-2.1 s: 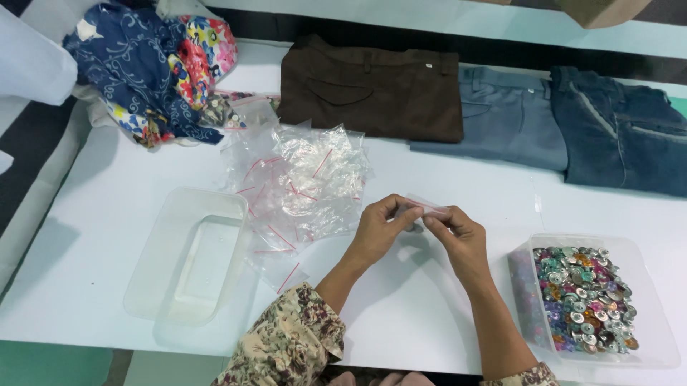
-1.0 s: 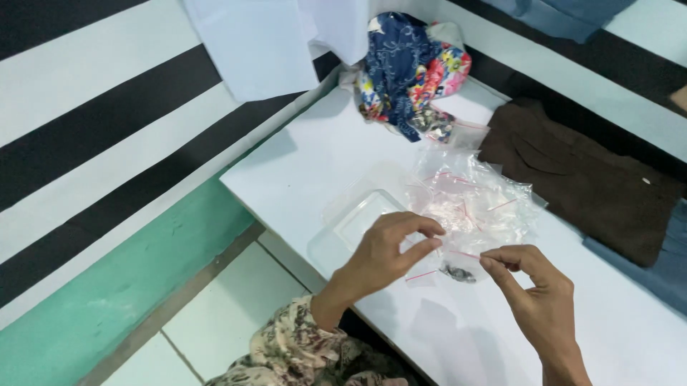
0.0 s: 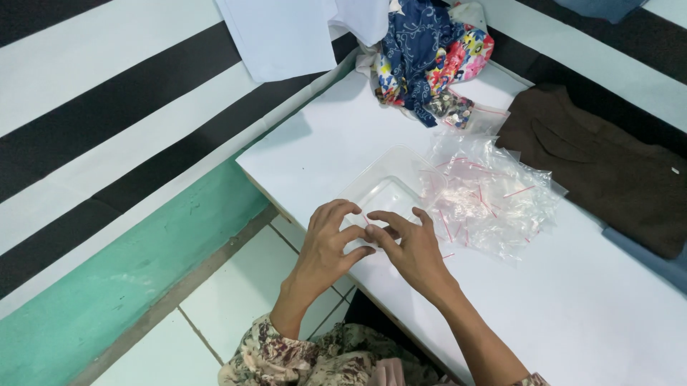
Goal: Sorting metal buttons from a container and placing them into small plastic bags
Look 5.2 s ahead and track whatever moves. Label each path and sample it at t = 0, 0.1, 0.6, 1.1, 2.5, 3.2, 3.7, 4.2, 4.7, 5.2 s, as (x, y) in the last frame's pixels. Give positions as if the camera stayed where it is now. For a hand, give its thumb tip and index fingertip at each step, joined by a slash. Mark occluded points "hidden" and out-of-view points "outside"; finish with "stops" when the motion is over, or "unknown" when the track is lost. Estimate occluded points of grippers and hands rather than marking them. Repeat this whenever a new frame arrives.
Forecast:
bronze metal button: hidden hidden hidden hidden hidden hidden hidden outside (562, 311) (563, 311)
bronze metal button: hidden hidden hidden hidden hidden hidden hidden outside (563, 312) (566, 313)
left hand: (374, 249)/(367, 239) (371, 252)/(367, 239) (504, 291)/(503, 286) outside outside outside outside outside (556, 310)/(554, 304) (663, 370)/(668, 367)
right hand: (366, 227)/(366, 218) (371, 225)/(372, 216) (555, 327)/(543, 304) outside outside outside outside outside (573, 323)/(576, 305) outside

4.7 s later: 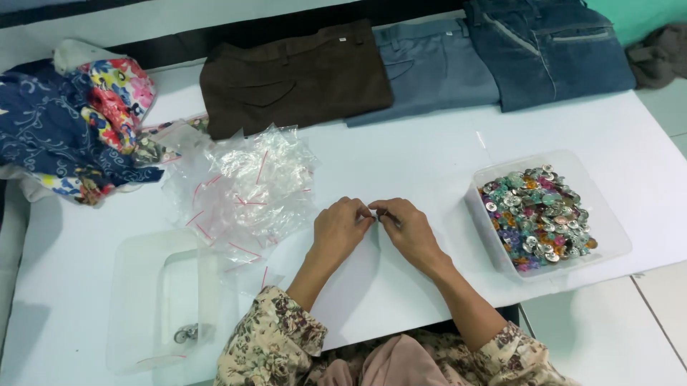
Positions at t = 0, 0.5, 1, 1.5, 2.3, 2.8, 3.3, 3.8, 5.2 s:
bronze metal button: hidden hidden hidden hidden (533, 218) (375, 232) (377, 226) hidden (378, 220)
bronze metal button: hidden hidden hidden hidden (574, 212) (430, 223) (385, 226) hidden (386, 224)
left hand: (368, 222)/(365, 218) (432, 207)/(433, 200) (552, 220)/(555, 213) (548, 218)/(548, 206) (529, 221)/(527, 215) (372, 238)/(369, 232) (374, 230)/(370, 228) (432, 221)/(428, 213) (548, 186)/(553, 183)
right hand: (383, 219)/(373, 206) (457, 224)/(449, 214) (580, 215)/(580, 214) (580, 217)/(569, 211) (577, 215)/(580, 214) (434, 226)/(433, 220) (389, 226)/(389, 222) (454, 233)/(451, 226) (566, 214)/(571, 206)

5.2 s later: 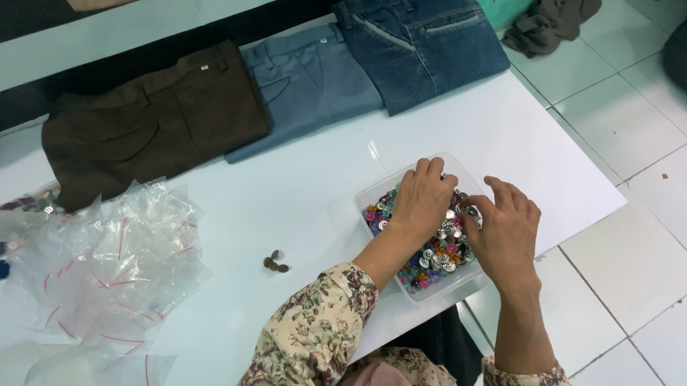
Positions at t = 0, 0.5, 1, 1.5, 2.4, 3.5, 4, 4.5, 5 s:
bronze metal button: hidden hidden hidden hidden hidden (376, 251) (274, 293) (278, 288) (277, 288)
bronze metal button: hidden hidden hidden hidden hidden (411, 245) (292, 283) (286, 282) (286, 283)
left hand: (442, 192)/(445, 188) (450, 196)/(444, 196) (427, 210)/(432, 208) (453, 209)/(455, 203) (440, 205)/(438, 206) (366, 254)/(364, 249) (265, 300)/(264, 300) (266, 296)/(265, 292) (319, 287)/(322, 280)
right hand: (464, 216)/(467, 207) (464, 210)/(466, 210) (470, 204)/(473, 205) (472, 206)/(476, 207) (479, 202)/(483, 198) (409, 255)/(411, 243) (296, 291)/(288, 284) (291, 292)/(282, 283) (356, 312)/(350, 302)

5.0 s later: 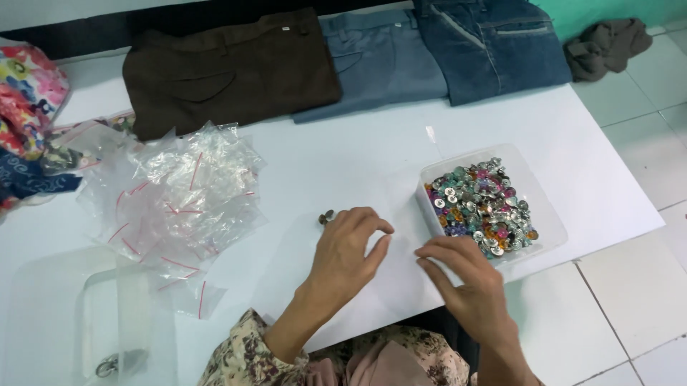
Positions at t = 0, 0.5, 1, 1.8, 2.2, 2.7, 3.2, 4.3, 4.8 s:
bronze metal button: hidden hidden hidden (405, 224) (332, 254) (328, 256) hidden (321, 252) (321, 252)
bronze metal button: hidden hidden hidden (448, 206) (348, 250) (343, 251) hidden (339, 248) (339, 248)
left hand: (386, 237)/(389, 232) (477, 229)/(460, 222) (470, 224)/(461, 220) (397, 228)/(393, 226) (324, 256)/(324, 259) (322, 258)/(318, 255) (396, 233)/(394, 225) (452, 198)/(451, 199) (458, 193)/(457, 194)
right hand: (421, 263)/(418, 252) (503, 223)/(501, 213) (473, 198)/(466, 193) (455, 210)/(454, 202) (355, 252)/(349, 244) (350, 252)/(347, 246) (415, 243)/(412, 234) (487, 192)/(491, 190) (489, 190)/(492, 188)

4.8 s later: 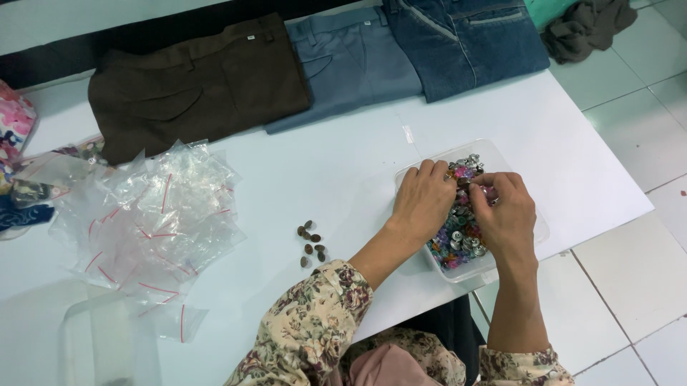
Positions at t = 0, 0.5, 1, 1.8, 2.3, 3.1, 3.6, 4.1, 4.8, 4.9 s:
small clear zip bag with red seal: (182, 323) (182, 323) (182, 323) (182, 323) (182, 323) (280, 201) (277, 220) (278, 226) (275, 221) (274, 221)
bronze metal button: hidden (366, 221) (315, 275) (311, 274) stops
bronze metal button: hidden (460, 196) (332, 271) (327, 267) stops
left hand: (442, 192)/(441, 193) (356, 224)/(355, 226) (306, 279)/(306, 280) (227, 322)/(228, 317) (183, 369)/(184, 357) (265, 209)/(261, 210) (265, 222)/(257, 224) (292, 246)/(274, 201) (281, 236)/(265, 206) (281, 236)/(265, 206)
right hand: (474, 187)/(477, 184) (463, 202)/(464, 194) (337, 273)/(335, 268) (263, 280)/(255, 274) (182, 316)/(168, 315) (283, 208)/(280, 199) (275, 230)/(272, 218) (283, 238)/(280, 238) (311, 229)/(303, 219) (311, 233)/(300, 222)

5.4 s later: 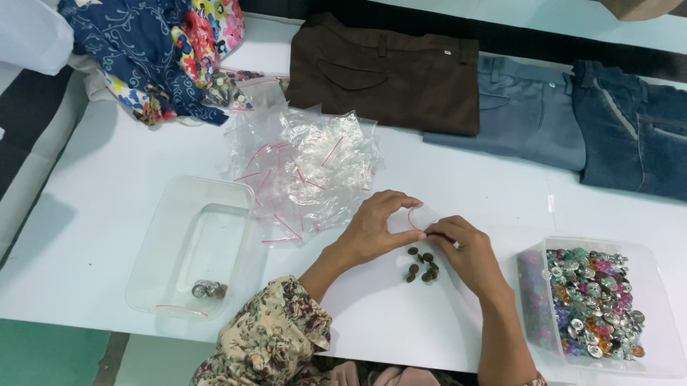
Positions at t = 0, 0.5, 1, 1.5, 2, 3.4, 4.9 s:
small clear zip bag with red seal: (411, 220) (414, 227) (414, 227) (408, 212) (410, 217) (400, 207) (408, 216)
left hand: (422, 237)/(420, 204) (427, 242)/(426, 210) (427, 245)/(426, 211) (420, 230)/(416, 196) (422, 235)/(419, 201) (414, 223)/(410, 188) (419, 234)/(418, 198)
right hand: (431, 239)/(425, 231) (442, 231)/(437, 224) (443, 230)/(441, 220) (410, 253)/(413, 237) (433, 230)/(430, 224) (418, 272)/(409, 268) (444, 258)/(436, 242)

